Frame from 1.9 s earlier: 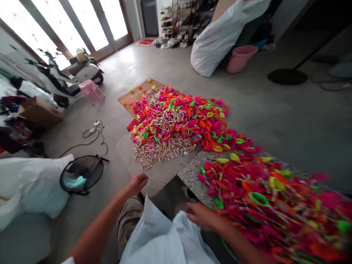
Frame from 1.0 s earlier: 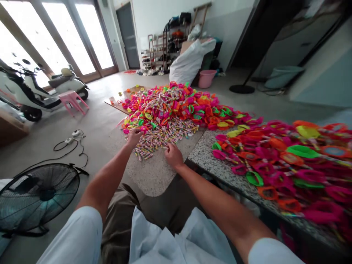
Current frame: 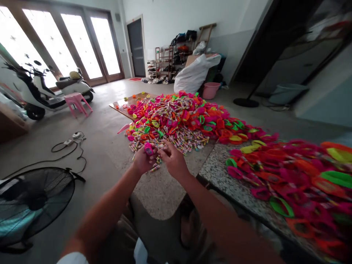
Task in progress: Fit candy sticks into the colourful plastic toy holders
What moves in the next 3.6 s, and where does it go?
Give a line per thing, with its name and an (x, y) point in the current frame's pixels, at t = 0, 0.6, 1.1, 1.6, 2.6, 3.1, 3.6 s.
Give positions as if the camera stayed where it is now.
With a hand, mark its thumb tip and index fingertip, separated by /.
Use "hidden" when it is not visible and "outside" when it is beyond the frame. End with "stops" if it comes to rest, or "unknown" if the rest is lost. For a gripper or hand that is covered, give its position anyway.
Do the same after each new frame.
pink plastic toy holder: (149, 149) (160, 152) (164, 152) (167, 149) (168, 154) (163, 153) (164, 154)
wrapped candy stick: (162, 147) (164, 151) (168, 151) (173, 149) (172, 149) (170, 151) (171, 155)
left hand: (152, 146)/(154, 147) (162, 153)/(160, 155) (166, 151)/(163, 155) (168, 152)/(166, 152) (171, 157)/(170, 157) (167, 154)/(165, 153) (165, 156)/(166, 154)
right hand: (160, 150)/(160, 142) (163, 152)/(163, 152) (166, 153)/(168, 154) (171, 149)/(172, 150) (171, 150)/(171, 150) (170, 152)/(168, 150) (168, 155)/(165, 153)

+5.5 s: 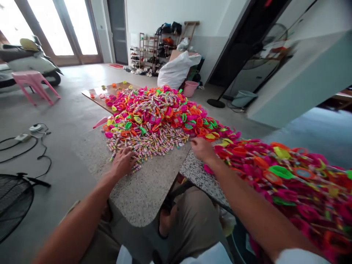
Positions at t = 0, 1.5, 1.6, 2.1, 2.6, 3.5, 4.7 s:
green plastic toy holder: hidden (121, 148) (122, 147) (131, 152) (143, 153) (144, 154) (144, 157)
left hand: (136, 159)/(136, 156) (125, 150)/(121, 151) (127, 151)/(122, 151) (136, 156)/(133, 155) (141, 146)/(141, 155) (147, 155)/(147, 153) (153, 161)/(151, 157)
right hand: (194, 143)/(192, 144) (143, 162)/(143, 162) (144, 166)/(145, 166) (148, 155)/(150, 155) (149, 156)/(150, 155) (155, 154)/(155, 153) (152, 154)/(151, 155)

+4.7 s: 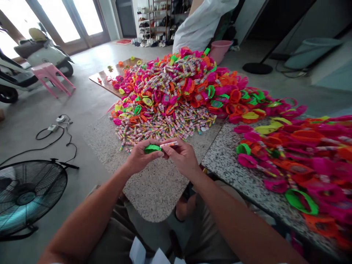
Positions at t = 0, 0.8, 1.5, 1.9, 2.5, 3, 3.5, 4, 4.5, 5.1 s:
green plastic toy holder: (152, 148) (157, 154) hidden hidden hidden hidden hidden hidden hidden hidden
orange plastic toy holder: hidden hidden hidden hidden hidden (156, 126) (150, 142) (144, 135) (149, 142) (152, 144)
left hand: (164, 154)/(162, 147) (167, 158)/(162, 144) (145, 147)/(146, 145) (144, 147)/(145, 145) (145, 146)/(147, 145) (148, 147)/(149, 138) (151, 147)/(150, 145) (146, 138)/(145, 139) (153, 143)/(151, 145) (155, 147)/(153, 148)
right hand: (162, 146)/(162, 146) (169, 152)/(170, 151) (237, 132)/(238, 128) (181, 134)/(182, 134) (161, 110)/(164, 115) (152, 131)/(159, 129) (151, 144)/(153, 141) (160, 145)/(162, 146) (157, 136)/(156, 143) (154, 139)/(157, 142)

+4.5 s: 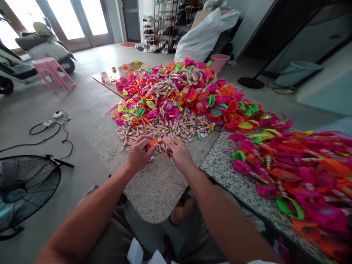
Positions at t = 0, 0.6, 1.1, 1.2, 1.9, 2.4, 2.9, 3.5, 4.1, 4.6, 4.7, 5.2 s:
orange plastic toy holder: (153, 143) (156, 145) (154, 144) (154, 144) (155, 146) (156, 146) (156, 148) (155, 154) hidden hidden hidden hidden
left hand: (157, 145)/(154, 146) (159, 148)/(156, 149) (158, 147)/(156, 147) (158, 147)/(155, 147) (159, 149)/(157, 147) (159, 149)/(157, 147) (160, 150)/(157, 151) (162, 152)/(152, 158) (156, 147)/(156, 144) (152, 145)/(153, 145) stops
right hand: (163, 137)/(160, 145) (160, 141)/(161, 144) (158, 144)/(160, 144) (158, 145)/(160, 144) (159, 147)/(160, 146) (160, 147)/(161, 147) (160, 148)/(161, 147) (159, 149)/(161, 148) (283, 137)/(277, 134) (189, 143)/(187, 142) (187, 138)/(186, 137) (181, 136)/(181, 136)

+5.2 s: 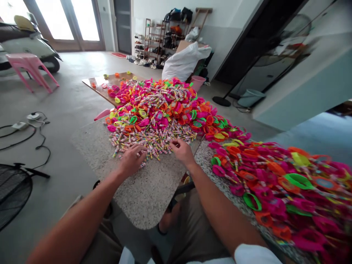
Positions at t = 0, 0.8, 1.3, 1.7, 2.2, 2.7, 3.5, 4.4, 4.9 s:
pink plastic toy holder: hidden (157, 116) (149, 138) (149, 145) (151, 143) (151, 138) (146, 147) (148, 150) (147, 152)
left hand: (147, 153)/(148, 152) (143, 148)/(137, 155) (143, 147)/(144, 149) (151, 155)/(152, 152) (149, 155)/(152, 152) (152, 151)/(149, 147) (148, 143)/(149, 144) (155, 152)/(147, 146) (148, 143)/(148, 146)
right hand: (170, 144)/(170, 144) (156, 119)/(158, 112) (151, 139)/(151, 133) (153, 146)/(150, 142) (149, 154)/(148, 150) (158, 147)/(158, 148) (156, 149)/(157, 146) (156, 149)/(156, 148) (153, 151)/(153, 150)

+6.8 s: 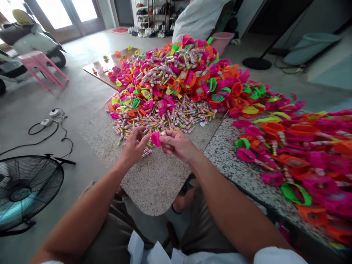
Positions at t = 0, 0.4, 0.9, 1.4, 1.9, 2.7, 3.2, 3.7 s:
pink plastic toy holder: (156, 139) (155, 143) (148, 137) (150, 139) (152, 142) (161, 137) hidden hidden
wrapped candy stick: (164, 134) (162, 136) (158, 138) (162, 142) (163, 139) (171, 134) hidden hidden
left hand: (150, 135)/(149, 130) (157, 147)/(155, 139) (152, 141)/(150, 138) (152, 140)/(153, 138) (156, 141)/(152, 141) (157, 143)/(153, 133) (151, 148)/(153, 145) (150, 142)/(152, 139)
right hand: (158, 138)/(164, 142) (158, 140)/(161, 143) (155, 143)/(155, 139) (155, 141)/(156, 141) (156, 139)/(156, 140) (169, 131)/(167, 132) (308, 131)/(306, 127) unknown

